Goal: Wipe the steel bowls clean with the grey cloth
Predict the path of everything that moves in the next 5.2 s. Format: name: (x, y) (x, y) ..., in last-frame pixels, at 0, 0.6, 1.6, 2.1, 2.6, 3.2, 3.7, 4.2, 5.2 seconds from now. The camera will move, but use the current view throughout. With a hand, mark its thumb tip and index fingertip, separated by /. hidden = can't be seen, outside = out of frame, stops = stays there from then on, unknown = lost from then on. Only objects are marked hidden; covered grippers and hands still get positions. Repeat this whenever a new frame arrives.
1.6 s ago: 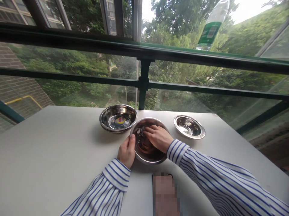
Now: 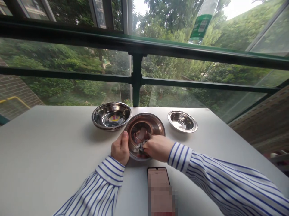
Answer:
grey cloth: (141, 148) (135, 146) (131, 147) (154, 131) (155, 127) (151, 118) (154, 120) (149, 118) (165, 138)
left hand: (126, 132)/(131, 130) (124, 132)/(130, 130) (123, 132)/(128, 134) (122, 130)/(126, 131) (125, 130)/(129, 132) (128, 132)/(134, 136) (128, 131)/(134, 136) (127, 131)/(132, 136) (129, 133)/(131, 137)
right hand: (146, 150)/(149, 153) (141, 149)/(143, 152) (134, 149)/(134, 152) (157, 142)/(155, 141) (160, 133)/(153, 129) (153, 123)/(148, 118) (157, 123)/(151, 120) (152, 122)/(147, 120) (167, 139)/(165, 127)

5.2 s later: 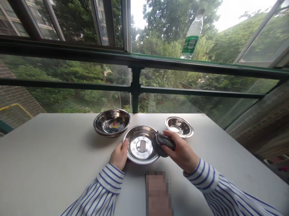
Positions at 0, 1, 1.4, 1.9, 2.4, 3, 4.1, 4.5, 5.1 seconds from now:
grey cloth: (163, 144) (160, 156) (162, 150) (151, 159) (160, 154) (150, 157) (135, 153) (144, 156) (151, 154)
left hand: (128, 139)/(130, 144) (144, 153)/(144, 149) (126, 150)/(126, 150) (131, 154)/(128, 157) (132, 154)/(129, 157) (132, 154)/(130, 158) (129, 151)/(133, 153) (132, 151)/(134, 157) (136, 156)/(133, 156)
right hand: (165, 145)/(163, 133) (166, 165)/(160, 152) (171, 158)/(161, 147) (155, 171)/(147, 161) (168, 169)/(158, 161) (153, 171)/(147, 163) (134, 168)/(134, 166) (146, 171)/(143, 168) (153, 169)/(147, 163)

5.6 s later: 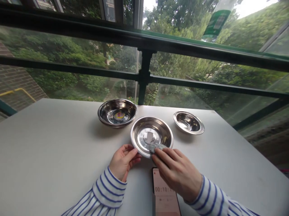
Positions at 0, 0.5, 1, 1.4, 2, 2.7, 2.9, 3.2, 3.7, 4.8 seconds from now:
medium steel bowl: (151, 137) (151, 140) (150, 140) (149, 140) (149, 141) (151, 142) (152, 142) (152, 141) (154, 142) (155, 147)
grey cloth: (156, 148) (167, 146) (168, 144) (167, 145) (166, 127) (166, 124) (172, 131) (166, 122) (163, 121) (135, 128)
left hand: (140, 149)/(134, 148) (136, 148)/(130, 138) (133, 147)/(128, 139) (132, 146)/(129, 140) (134, 146)/(130, 139) (135, 146)/(131, 140) (135, 147)/(131, 141) (136, 147)/(132, 141) (136, 147)/(133, 140) (140, 146)/(138, 139)
right hand: (160, 164)/(153, 156) (170, 160)/(162, 151) (173, 157)/(164, 149) (173, 158)/(165, 149) (171, 134)/(165, 130) (169, 133)/(167, 132) (175, 140)/(174, 142) (168, 131)/(168, 132) (165, 127)/(165, 129) (141, 136)/(136, 135)

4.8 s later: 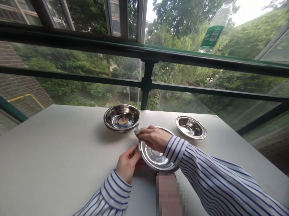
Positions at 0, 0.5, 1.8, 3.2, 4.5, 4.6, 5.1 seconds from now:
medium steel bowl: (158, 151) (161, 148) (160, 145) (152, 144) stops
grey cloth: (139, 133) (137, 140) (136, 146) (171, 145) (166, 144) (165, 146) (175, 141)
left hand: (143, 150)/(141, 143) (144, 150)/(143, 146) (134, 144)/(138, 145) (159, 167)/(158, 145) (162, 138)/(163, 137) (164, 139)/(162, 136) (163, 141)/(161, 135)
right hand: (144, 140)/(140, 139) (142, 147)/(136, 146) (142, 160)/(135, 156) (176, 141)/(167, 131) (170, 165)/(165, 144) (169, 168)/(164, 149) (176, 149)/(175, 133)

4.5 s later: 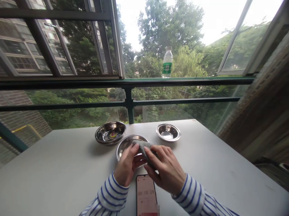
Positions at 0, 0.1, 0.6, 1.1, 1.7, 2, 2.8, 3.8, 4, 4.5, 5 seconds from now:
medium steel bowl: (133, 150) (133, 150) (133, 150) (133, 152) (133, 145) (130, 143) (131, 138) (137, 129) (140, 132) (138, 132) (135, 131)
grey cloth: (144, 149) (144, 151) (155, 146) (160, 152) (158, 152) (160, 152) (133, 144) (137, 138) (142, 133) (141, 133) (140, 133)
left hand: (140, 144)/(144, 144) (142, 145)/(143, 143) (142, 147)/(143, 143) (142, 169)/(145, 165) (132, 146)/(133, 142) (126, 136)/(125, 136) (126, 144)/(127, 139) (133, 130)/(136, 126) (138, 132)/(141, 128) (137, 130)/(140, 126) (132, 127)/(134, 127)
right hand: (148, 166)/(144, 149) (147, 170)/(143, 153) (157, 153)/(154, 139) (161, 151)/(159, 140) (159, 151)/(158, 141) (160, 151)/(158, 140) (135, 152)/(131, 141) (138, 143)/(133, 134) (143, 136)/(141, 126) (141, 137)/(139, 128) (141, 138)/(138, 128)

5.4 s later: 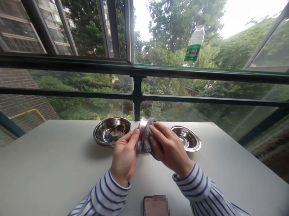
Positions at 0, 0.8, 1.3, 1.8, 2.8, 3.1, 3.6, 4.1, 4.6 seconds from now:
medium steel bowl: (145, 135) (148, 137) (143, 137) (144, 134) (152, 141) (149, 140) (149, 139) (145, 134) (147, 139)
grey cloth: (151, 137) (151, 138) (140, 148) (143, 142) (159, 140) (150, 141) (159, 140) (145, 144) (155, 138)
left hand: (141, 129)/(143, 127) (145, 134)/(148, 129) (141, 130)/(146, 127) (140, 130)/(144, 127) (150, 137)/(156, 132) (147, 135)/(152, 129) (145, 134)/(150, 129) (142, 132)/(144, 126) (143, 134)/(148, 131)
right hand: (151, 140)/(148, 128) (152, 140)/(149, 127) (144, 152)/(137, 139) (148, 149)/(141, 137) (159, 135)/(155, 125) (153, 142)/(149, 130) (156, 138)/(153, 127) (149, 149)/(143, 138) (157, 141)/(152, 129)

